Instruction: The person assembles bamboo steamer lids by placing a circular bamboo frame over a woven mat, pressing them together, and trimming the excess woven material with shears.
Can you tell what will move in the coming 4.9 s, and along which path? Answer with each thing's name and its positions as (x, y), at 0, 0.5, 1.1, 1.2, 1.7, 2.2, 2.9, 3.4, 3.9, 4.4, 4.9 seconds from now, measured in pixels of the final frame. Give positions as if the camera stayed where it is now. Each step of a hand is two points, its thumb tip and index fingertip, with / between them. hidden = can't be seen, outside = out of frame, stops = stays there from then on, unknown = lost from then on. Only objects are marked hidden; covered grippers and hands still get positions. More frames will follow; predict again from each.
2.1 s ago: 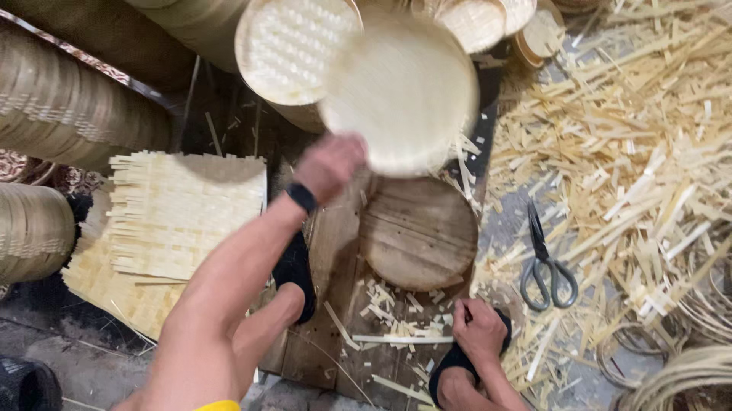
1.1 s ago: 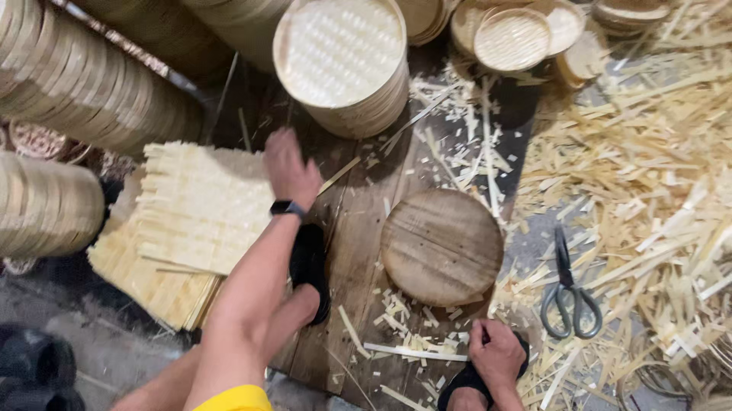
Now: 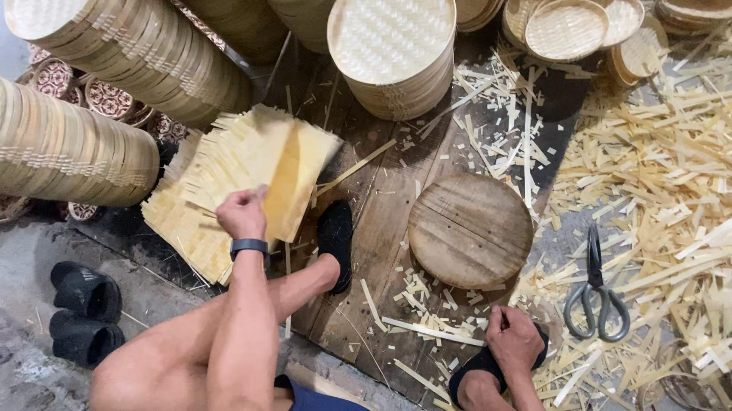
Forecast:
woven bamboo mat: (246, 171) (405, 115) (473, 237) (469, 236) (452, 226) (515, 251) stops
thin bamboo hoop: hidden hidden hidden hidden hidden outside outside (556, 408) (537, 247) (534, 247) (514, 224)
left hand: (262, 187)/(254, 194) (390, 214)/(398, 195) (414, 225)/(405, 216) (407, 231)/(402, 226) (406, 227)/(393, 213) (505, 224)/(503, 196) (543, 264)/(524, 327) (519, 237)/(502, 288) (455, 171)/(470, 192) (456, 169)/(455, 196) (432, 160)/(433, 185)
right hand: (497, 307)/(501, 311) (508, 294)/(506, 290) (526, 270)/(533, 267) (524, 271)/(530, 267) outside outside (533, 324)/(554, 325) (519, 287)/(532, 290) (700, 263)/(665, 238) (661, 250)/(651, 222) (635, 257)/(633, 231)

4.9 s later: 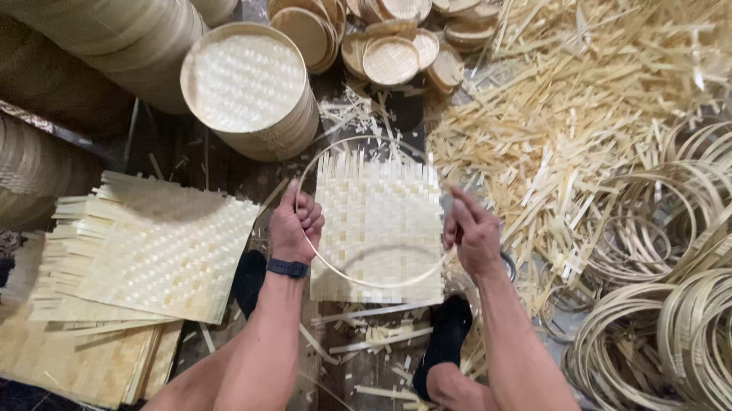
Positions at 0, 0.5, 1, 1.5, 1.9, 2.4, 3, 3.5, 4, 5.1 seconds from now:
woven bamboo mat: (377, 231) (374, 226) (373, 226) (377, 226) (374, 225) (377, 218) (388, 225) (392, 224) (393, 220) (379, 240)
thin bamboo hoop: (374, 211) (372, 231) (374, 234) (377, 235) (376, 236) (376, 236) (385, 241) (388, 242) (386, 239) (377, 243)
left hand: (290, 180)/(299, 202) (318, 235)/(315, 220) (320, 236)/(313, 226) (327, 233)/(322, 231) (324, 236)/(317, 232) (341, 215)/(330, 196) (378, 188)/(379, 184) (384, 188)/(382, 181) (379, 190)/(380, 184) (345, 202)/(339, 198)
right hand: (456, 205)/(449, 188) (423, 232)/(430, 227) (427, 234)/(431, 232) (433, 231)/(438, 228) (432, 232)/(436, 229) (381, 290)/(383, 232) (374, 283)/(366, 255) (369, 278)/(365, 257) (365, 260)/(367, 249) (416, 194)/(414, 217)

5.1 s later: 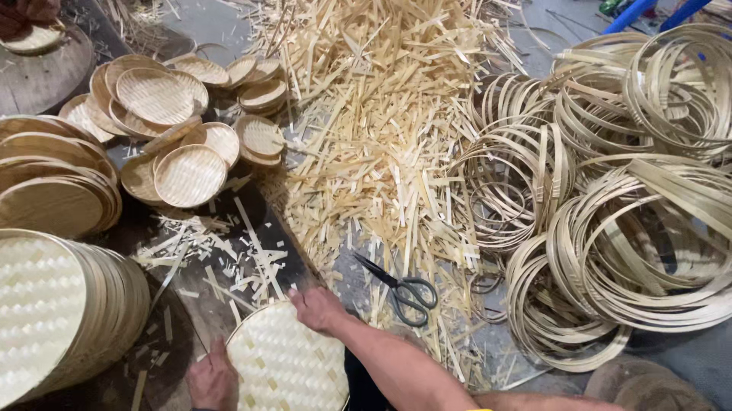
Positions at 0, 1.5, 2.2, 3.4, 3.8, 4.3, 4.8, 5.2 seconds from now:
woven bamboo mat: (286, 360) (275, 333) (247, 323) (247, 338) (240, 341) (250, 333) hidden hidden
thin bamboo hoop: (286, 363) (284, 390) (264, 380) (269, 388) (273, 385) (281, 384) (284, 393) (287, 390)
round wooden mold: hidden (284, 388) (264, 379) (269, 386) (273, 385) (281, 384) (283, 392) (285, 394)
dark metal shears: (398, 287) (391, 303) (407, 350) (341, 333) (333, 326) (318, 326) (324, 330) (316, 330)
left hand: (225, 344)/(220, 338) (320, 410)/(266, 362) (305, 389)/(230, 362) (314, 382)/(261, 354) (313, 401)/(272, 353) outside/(297, 360) (323, 405)/(260, 353) outside/(274, 353)
right hand: (292, 291)/(307, 310) (395, 323)/(405, 307) (413, 361)/(424, 354) (349, 336)/(363, 320) (340, 335)/(353, 315) (334, 328)/(342, 306) (337, 329)/(344, 313) (337, 332)/(338, 316)

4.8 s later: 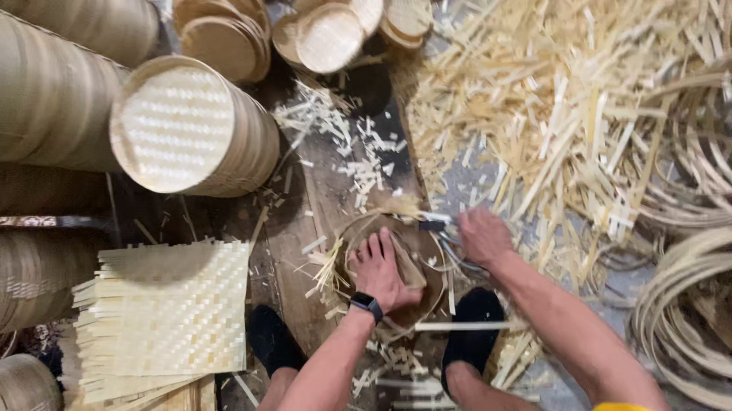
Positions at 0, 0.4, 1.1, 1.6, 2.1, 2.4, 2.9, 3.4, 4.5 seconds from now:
thin bamboo hoop: (391, 268) (394, 267) (387, 272) (382, 270) (379, 276) (375, 276) (376, 273) (376, 280) (374, 282)
round wooden mold: (391, 267) (392, 270) (387, 272) (382, 268) (379, 275) (375, 275) (376, 272) (376, 278) (375, 280)
dark metal shears: (444, 232) (436, 228) (442, 237) (439, 237) (429, 236) (442, 237) (446, 240) (440, 244) (433, 243)
left hand: (421, 295)/(381, 227) (408, 308)/(393, 232) (421, 281)/(355, 238) (406, 282)/(357, 229) (400, 303)/(375, 231) (391, 306)/(382, 233) (407, 279)/(348, 242) (398, 307)/(378, 238) (400, 307)/(384, 244)
right hand: (457, 237)/(469, 224) (455, 239)/(462, 224) (463, 247)/(467, 226) (450, 249)/(469, 232) (435, 242)/(454, 233) (457, 243)/(470, 233) (441, 249)/(467, 233) (450, 245)/(462, 231) (452, 250)/(468, 237)

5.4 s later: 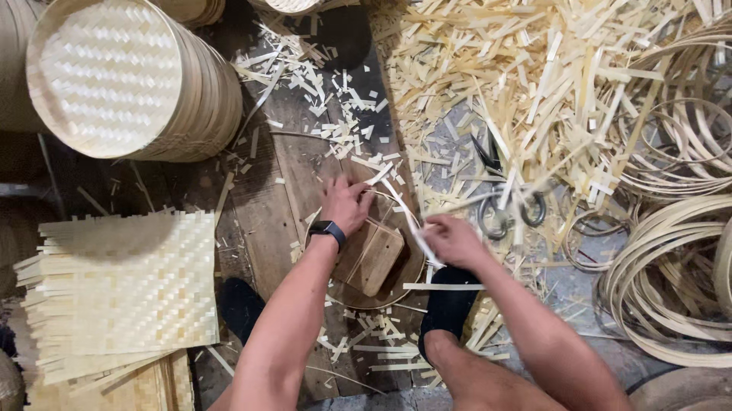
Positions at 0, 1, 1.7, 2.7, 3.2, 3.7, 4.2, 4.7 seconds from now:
woven bamboo mat: hidden hidden hidden (371, 196) (381, 197) (288, 206) (351, 221) (352, 214)
thin bamboo hoop: (366, 249) (375, 248) (371, 231) (375, 198) (383, 198) (288, 206) (351, 221) (352, 214)
round wooden mold: (368, 251) (373, 251) (367, 233) (383, 216) (392, 215) (407, 229) (416, 218) (389, 216)
left hand: (371, 194)/(367, 188) (315, 239)/(313, 235) (338, 272)/(344, 267) (346, 268)/(333, 232) (348, 256)/(342, 223) (193, 207)/(221, 226) (281, 192)/(290, 192) (408, 248)/(403, 223)
right hand: (424, 237)/(428, 225) (435, 225)/(442, 217) (416, 253)/(416, 257) (370, 239)/(395, 198) (393, 225)/(380, 222) (446, 241)/(415, 230) (425, 246)/(420, 251) (419, 265)/(421, 264)

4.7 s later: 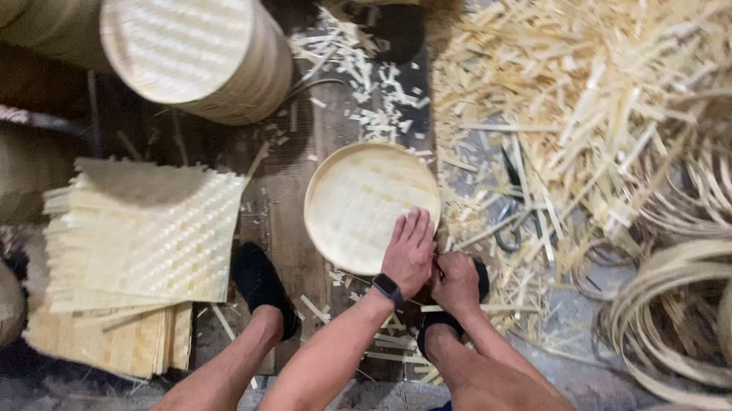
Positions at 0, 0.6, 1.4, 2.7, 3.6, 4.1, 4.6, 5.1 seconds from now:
woven bamboo mat: (372, 208) (202, 11) (202, 17) (226, 26) stops
thin bamboo hoop: (372, 208) (202, 11) (202, 17) (226, 26) stops
round wooden mold: (414, 213) (382, 203) (382, 203) (382, 203) (382, 203) (382, 203) (382, 203) hidden
woven bamboo mat: (160, 232) (160, 232) (160, 232) (311, 149) (391, 196) (390, 188) stops
left hand: (430, 247)/(429, 221) (218, 92)/(227, 78) (210, 95)/(222, 78) (349, 260)/(363, 241) (327, 217)/(315, 211) (325, 197)/(292, 186) (304, 197)/(276, 187) (298, 194)/(274, 187)
right hand: (436, 266)/(438, 265) (434, 263)/(435, 261) (436, 260)/(436, 258) (477, 205)/(457, 202) (474, 213)/(490, 201) outside outside outside

